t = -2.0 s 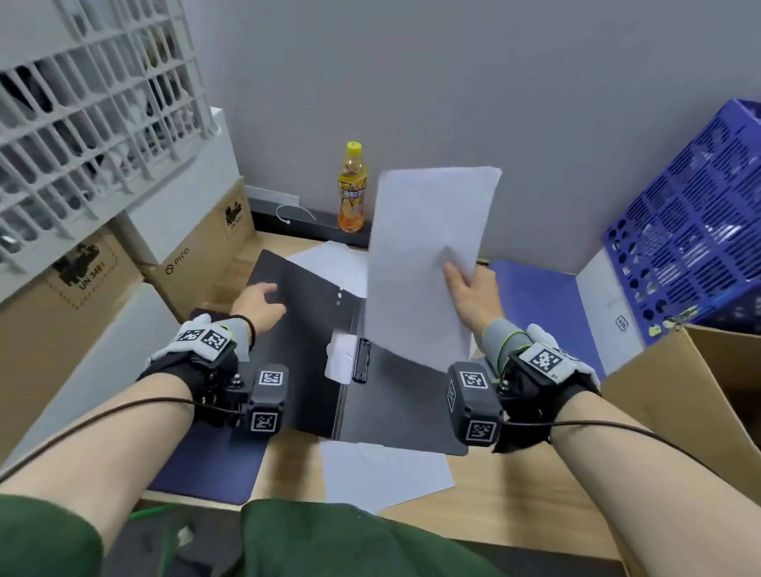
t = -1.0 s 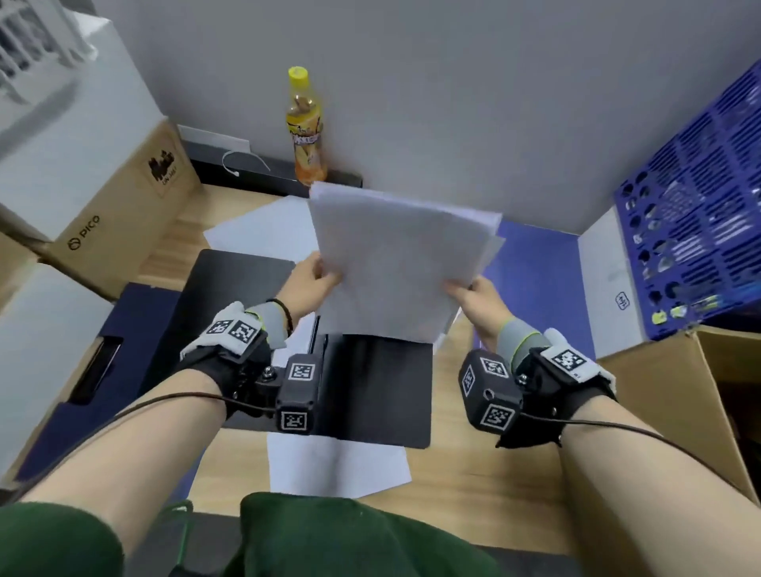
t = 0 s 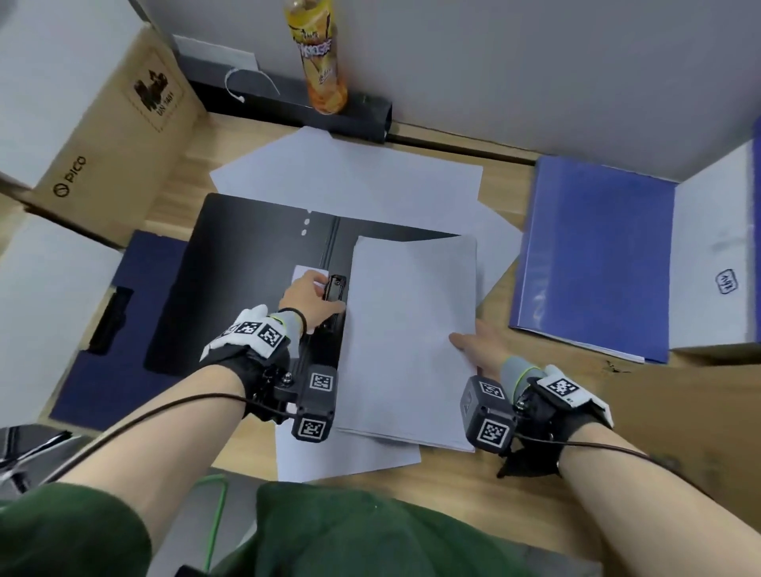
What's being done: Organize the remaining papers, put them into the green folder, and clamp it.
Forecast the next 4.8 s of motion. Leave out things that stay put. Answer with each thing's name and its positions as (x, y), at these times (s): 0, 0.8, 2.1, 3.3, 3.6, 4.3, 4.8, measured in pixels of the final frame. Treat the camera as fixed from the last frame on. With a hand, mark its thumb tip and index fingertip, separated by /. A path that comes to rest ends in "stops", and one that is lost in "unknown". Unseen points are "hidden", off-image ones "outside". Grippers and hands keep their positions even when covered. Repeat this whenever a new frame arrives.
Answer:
stack of white papers: (408, 339) (393, 324) (384, 304) hidden hidden hidden hidden
green clip folder: (297, 297) (299, 278) (285, 299) (388, 302) (392, 322) (405, 287) (495, 195)
left hand: (344, 303)/(327, 283) (328, 302)/(331, 284) (175, 329)/(164, 315) (344, 313)/(364, 328) (295, 331)/(302, 332) (339, 316)/(344, 301) (419, 242)/(424, 220)
right hand: (453, 339)/(445, 328) (439, 323)/(433, 317) (334, 339)/(330, 345) (412, 361)/(416, 352) (446, 401)/(455, 391) (439, 372)/(450, 364) (483, 305)/(475, 311)

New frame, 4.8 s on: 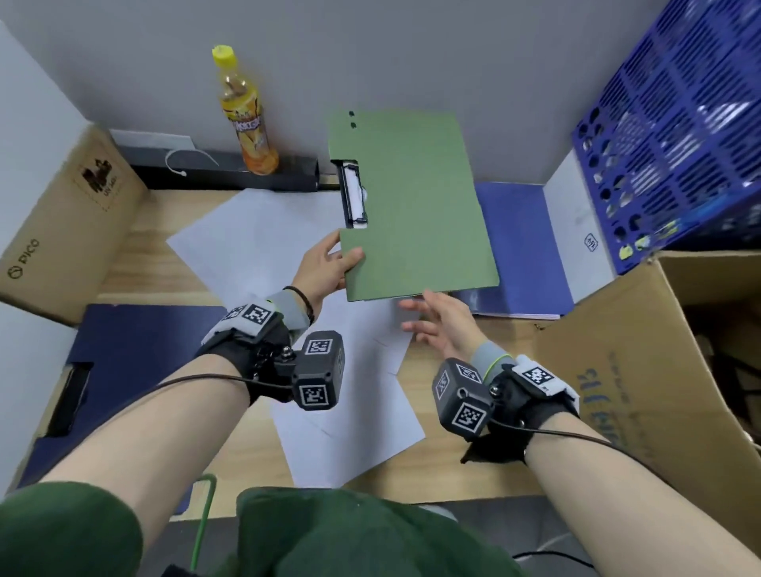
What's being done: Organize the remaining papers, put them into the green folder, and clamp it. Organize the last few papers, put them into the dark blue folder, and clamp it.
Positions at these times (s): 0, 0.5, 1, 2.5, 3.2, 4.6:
green clip folder: (411, 205) (461, 249) (502, 244) (509, 244) stops
bunch of loose white sheets: (315, 303) (315, 303) (315, 303) (336, 331) (316, 348) (324, 353)
left hand: (363, 250)/(363, 234) (419, 274)/(422, 266) (464, 277)/(464, 258) (327, 341)/(326, 330) (244, 371)/(227, 341) (279, 379)/(274, 367)
right hand: (424, 291)/(420, 297) (469, 312)/(467, 319) (479, 313)/(469, 319) (389, 384)/(388, 373) (362, 373)/(379, 367) (343, 371)/(358, 380)

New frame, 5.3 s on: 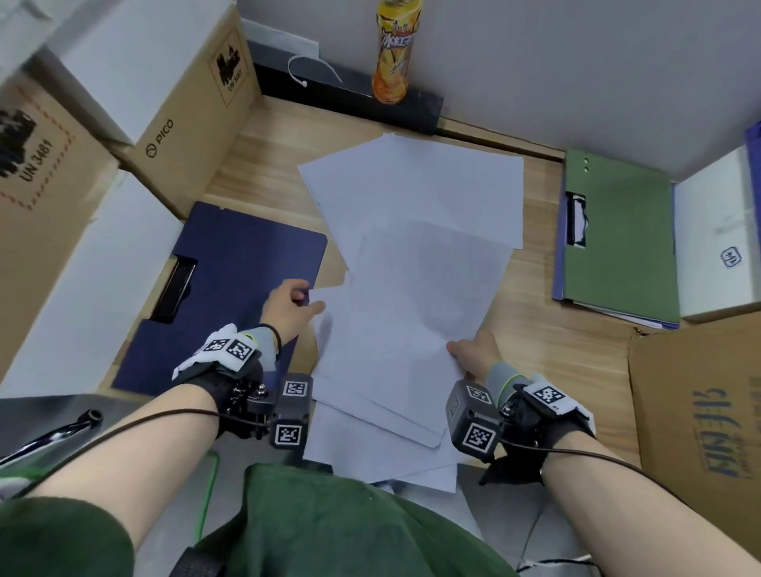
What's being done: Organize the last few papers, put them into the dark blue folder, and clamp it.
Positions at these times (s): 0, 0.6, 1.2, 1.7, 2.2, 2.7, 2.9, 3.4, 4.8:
bunch of loose white sheets: (410, 321) (458, 286) (458, 241) (423, 258) (403, 222) (425, 214) (429, 243) (424, 251) (450, 238)
left hand: (324, 304)/(307, 287) (405, 296)/(403, 269) (398, 263)/(402, 236) (372, 276)/(371, 278) (343, 238)/(324, 233) (376, 213)/(365, 207) (366, 222)/(362, 209) (359, 235)/(344, 224) (399, 244)/(387, 234)
right hand: (456, 348)/(457, 343) (502, 325)/(506, 308) (500, 300)/(508, 273) (484, 292)/(470, 285) (467, 229)/(462, 220) (473, 245)/(470, 246) (467, 281)/(459, 292) (521, 248)/(522, 247) (469, 310)/(475, 295)

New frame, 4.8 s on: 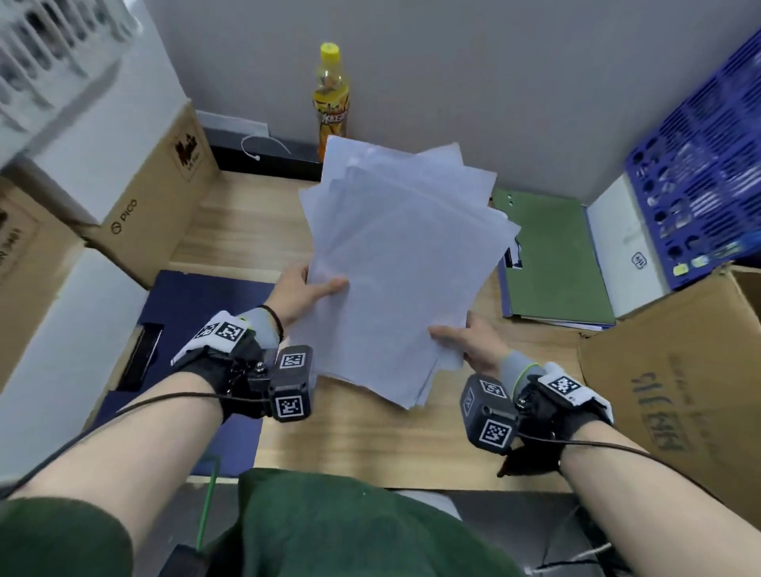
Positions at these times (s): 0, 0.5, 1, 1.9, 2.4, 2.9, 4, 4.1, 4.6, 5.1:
bunch of loose white sheets: (398, 271) (394, 212) (393, 269) (397, 238) (395, 241) (382, 266) (370, 307) (379, 274) (394, 293) (406, 253)
left hand: (352, 282)/(342, 275) (330, 236)/(327, 233) (346, 262)/(345, 252) (341, 239)/(350, 222) (330, 267)/(343, 250) (321, 264)/(327, 241) (313, 273)/(307, 262) (319, 250)/(316, 239) (318, 277)/(323, 270) (359, 279)/(363, 285)
right hand: (425, 334)/(430, 320) (434, 282)/(448, 263) (430, 301)/(422, 295) (456, 264)/(450, 244) (446, 279)/(438, 254) (443, 270)/(430, 261) (447, 322)/(442, 309) (457, 289)/(452, 274) (466, 317)/(467, 313) (467, 305)/(466, 311)

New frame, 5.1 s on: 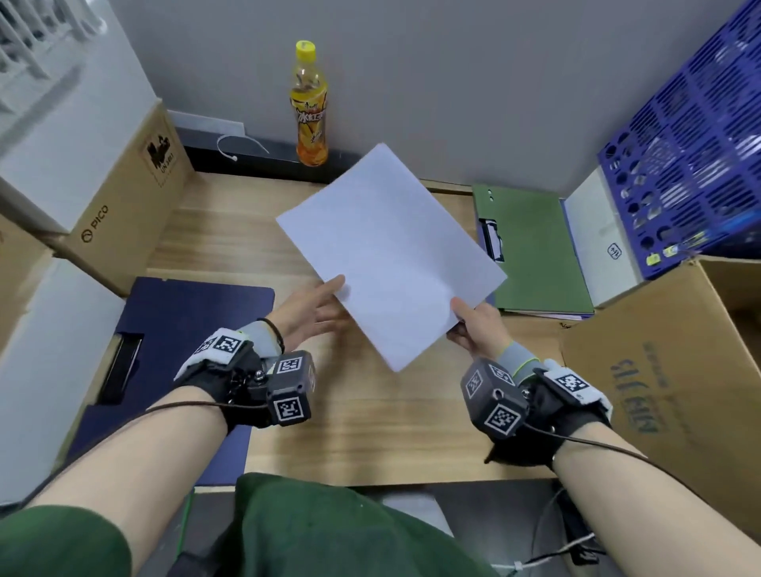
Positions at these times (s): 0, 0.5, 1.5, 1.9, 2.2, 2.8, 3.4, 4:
bunch of loose white sheets: (391, 253) (369, 290) (295, 365) (314, 363) (366, 359) (429, 340) (449, 374) (410, 263)
dark blue clip folder: (178, 357) (178, 357) (160, 376) (191, 365) (274, 349) (397, 406) (392, 365) (423, 399)
left hand: (345, 281)/(350, 286) (330, 311)/(332, 299) (157, 381)/(157, 361) (176, 371)/(171, 355) (267, 342)/(276, 333) (368, 344)/(376, 350) (369, 341)/(373, 355) (355, 350)/(369, 346)
right hand: (453, 303)/(452, 309) (443, 321)/(433, 318) (330, 355)/(332, 349) (347, 355)/(350, 353) (401, 361)/(397, 356) (466, 362)/(465, 361) (490, 388)/(489, 391) (456, 283)/(440, 273)

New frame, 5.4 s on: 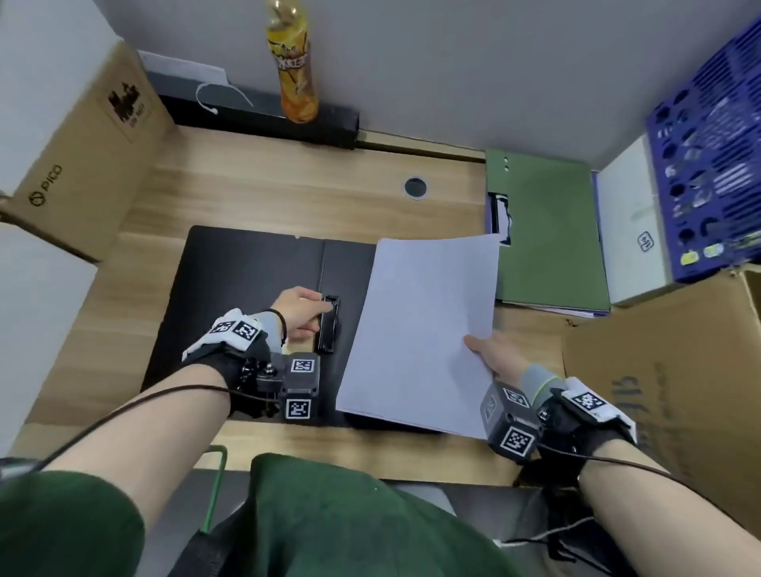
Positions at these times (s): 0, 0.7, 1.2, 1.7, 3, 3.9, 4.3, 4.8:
bunch of loose white sheets: (422, 333) (445, 300) (435, 283) (422, 288) (210, 371) (210, 371) hidden hidden
dark blue clip folder: (297, 315) (303, 316) (292, 318) (293, 322) (239, 313) (238, 313) (347, 320) (347, 320)
left hand: (330, 305)/(321, 298) (338, 314)/(324, 301) (332, 317)/(325, 303) (338, 311)/(321, 299) (126, 369)/(92, 355) (172, 304)/(209, 270) (320, 290)/(331, 300) (285, 296)/(290, 302)
right hand: (467, 345)/(460, 340) (446, 345)/(438, 343) (433, 331)/(426, 323) (428, 331)/(418, 323) (369, 339)/(377, 323) (382, 351)/(385, 340) (426, 345)/(406, 352) (427, 358)/(422, 360)

